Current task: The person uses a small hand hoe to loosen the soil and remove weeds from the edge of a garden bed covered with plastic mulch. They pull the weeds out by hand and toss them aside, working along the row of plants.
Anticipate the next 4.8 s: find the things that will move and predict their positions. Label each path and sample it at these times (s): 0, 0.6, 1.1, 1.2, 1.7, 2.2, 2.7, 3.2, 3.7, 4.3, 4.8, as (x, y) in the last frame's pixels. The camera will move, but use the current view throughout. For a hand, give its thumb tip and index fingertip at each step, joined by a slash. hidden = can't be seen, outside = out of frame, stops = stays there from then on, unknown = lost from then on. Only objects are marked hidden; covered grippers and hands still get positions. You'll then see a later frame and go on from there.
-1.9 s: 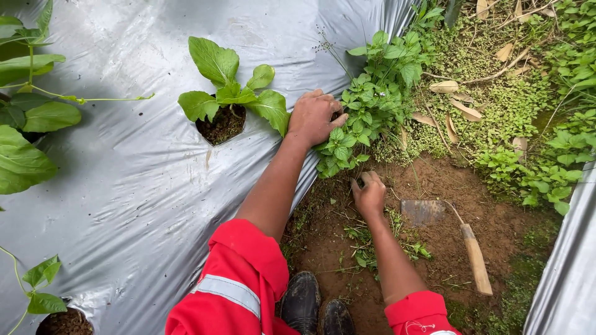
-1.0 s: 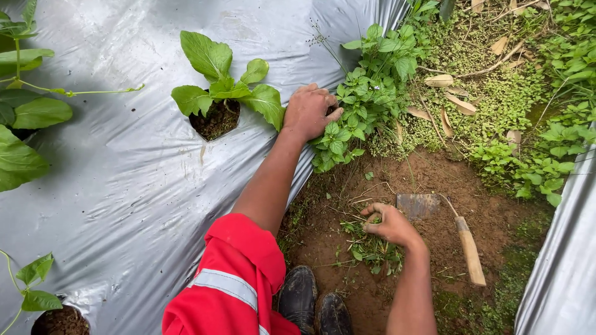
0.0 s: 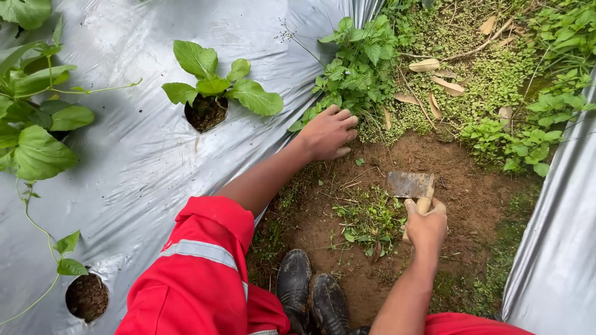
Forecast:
bunch of leafy weeds with fibrous roots: hidden hidden (315, 153) (315, 153) (317, 155) (323, 169) (333, 200) (413, 177) (323, 197) (321, 200) (323, 213)
left hand: (349, 150)/(350, 135) (315, 131)/(301, 130) (312, 174)/(306, 167) (318, 169)/(309, 163) (316, 186)/(311, 175) (315, 159)/(314, 158) (318, 167)/(316, 181) (326, 169)/(324, 175) (312, 178)/(307, 183) (311, 181)/(320, 188) (314, 191)/(323, 197)
right hand: (407, 204)/(431, 202) (407, 205)/(425, 209) (343, 161)/(343, 169) (324, 149)/(328, 158) (316, 159)/(319, 170) (322, 173)/(322, 183) (332, 195)/(333, 209) (414, 171)/(404, 167) (337, 169)/(348, 163) (319, 184)/(318, 180) (308, 155)/(318, 150)

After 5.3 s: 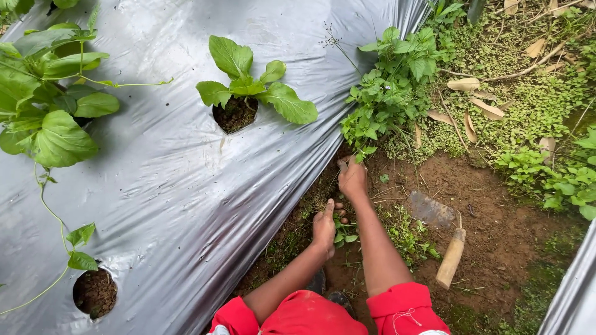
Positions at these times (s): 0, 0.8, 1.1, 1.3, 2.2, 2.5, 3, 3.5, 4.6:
bunch of leafy weeds with fibrous roots: (341, 226) (335, 224) (291, 172) (277, 151) (295, 165) (295, 165) (296, 165) stops
left hand: (331, 202)/(341, 208) (338, 202)/(344, 210) (308, 163)/(312, 168) (293, 142)/(290, 157) (306, 160)/(298, 158) (308, 161)/(298, 157) (307, 165)/(298, 159) stops
right hand: (337, 165)/(339, 169) (343, 193)/(353, 173) (355, 190)/(357, 178) (348, 178)/(349, 164) (337, 169)/(337, 160) (356, 175)/(368, 160) (336, 193)/(339, 186) (316, 177)/(319, 170) (343, 181)/(351, 173)

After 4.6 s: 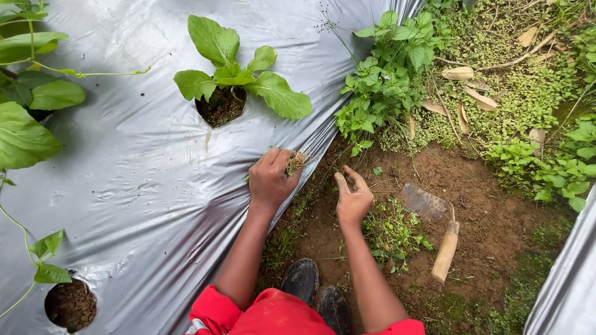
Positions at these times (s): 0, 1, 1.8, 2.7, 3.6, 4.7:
bunch of leafy weeds with fibrous roots: (292, 165) (296, 165) (295, 165) (340, 204) (345, 218) (300, 122)
left hand: (297, 163)/(293, 155) (300, 167)/(294, 159) (301, 165)/(294, 160) (344, 180)/(347, 192) (341, 191)/(343, 203) (313, 108)/(309, 121)
right hand: (336, 177)/(345, 169) (340, 159)/(343, 154) (338, 152)/(349, 150) (344, 198)/(344, 193) (368, 157)/(361, 164) (356, 142)/(350, 151)

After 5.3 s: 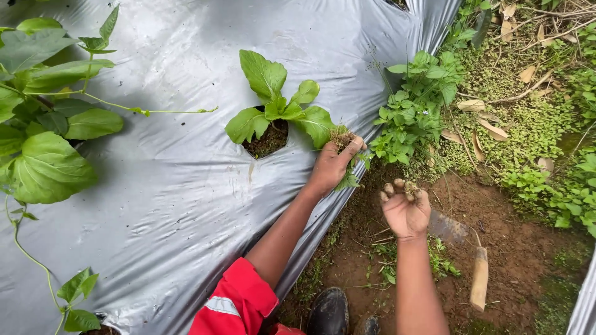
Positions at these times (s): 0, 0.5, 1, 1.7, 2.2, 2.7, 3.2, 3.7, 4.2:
bunch of leafy weeds with fibrous roots: (345, 154) (348, 156) (352, 158) (350, 159) (348, 157) (355, 160) (356, 159) (352, 157) (352, 154)
small handful of green weed sprigs: (410, 189) (385, 162) (400, 193) (391, 165) (400, 195) (392, 168) (408, 175) (390, 165) (378, 200)
left hand: (369, 133)/(354, 163) (371, 134)/(363, 156) (374, 143)/(372, 154) (382, 148)/(373, 141) (372, 146)/(362, 148) (386, 145)/(375, 162) (384, 147)/(375, 157) (377, 147)/(376, 142) (375, 146)/(370, 142)
right hand: (414, 189)/(412, 195) (363, 157)/(393, 163) (403, 193)/(403, 192) (372, 167)/(391, 158) (392, 195)/(397, 192) (374, 163)/(380, 162) (389, 166)/(393, 162) (375, 165)/(381, 162) (384, 207)/(385, 201)

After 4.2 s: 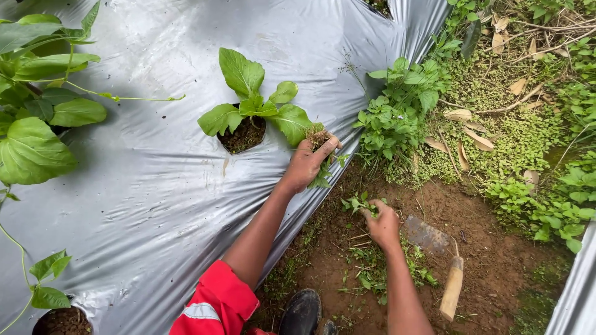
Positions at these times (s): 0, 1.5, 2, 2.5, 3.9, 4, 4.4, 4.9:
small hand hoe with wooden handle: (456, 262) (456, 262) (457, 265) (388, 288) (399, 271) (408, 265) (454, 283) (381, 272)
loose pile of small weeds: (387, 266) (408, 286) (401, 272) (389, 259) (363, 233) (364, 235) (372, 232) (362, 229)
left hand: (342, 146)/(340, 142) (411, 290)/(406, 232) (409, 308)/(406, 249) (382, 275)/(405, 268) (378, 311)/(396, 309) (384, 316)/(399, 315) (391, 253)/(387, 248) (384, 260)/(405, 256)
right hand: (366, 211)/(368, 205) (465, 267)/(483, 271) (438, 258)/(454, 264) (374, 279)/(386, 291) (386, 261)/(386, 264) (385, 261)/(396, 260) (429, 269)/(447, 273) (364, 265)/(380, 265)

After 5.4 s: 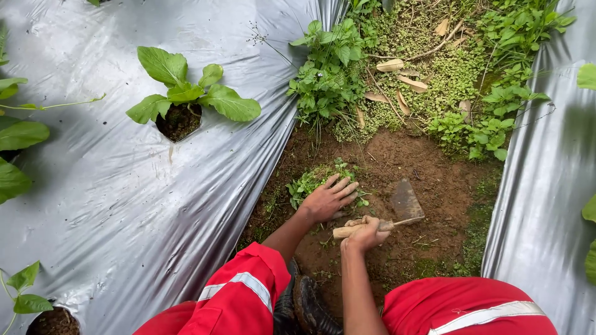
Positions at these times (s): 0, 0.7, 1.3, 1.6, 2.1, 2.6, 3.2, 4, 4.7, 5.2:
small hand hoe with wooden handle: (387, 224) (379, 188) (387, 222) (401, 210) (436, 154) (401, 217) stops
loose pile of small weeds: (322, 186) (315, 184) (320, 193) (333, 196) stops
thin dry twig: (386, 97) (386, 97) (386, 97) (386, 97) (386, 97) (386, 97) (374, 109) (422, 71) (342, 30) (331, 56)
left hand: (344, 215)/(358, 196) (342, 214)/(357, 190) (346, 210)/(353, 189) (350, 113)/(343, 99) (349, 142)/(346, 145) (370, 151)/(369, 146) (359, 109)/(364, 100) (430, 68)/(406, 80) (337, 17)/(353, 26) (338, 44)/(344, 57)
right hand: (371, 219)/(385, 221) (363, 193)/(371, 192) (371, 216)/(383, 216) (399, 204)/(403, 207) (436, 169)/(463, 180) (411, 185)/(424, 177) (380, 121)/(384, 117) (437, 78)/(429, 76) (400, 66)/(404, 59) (382, 113)/(383, 111)

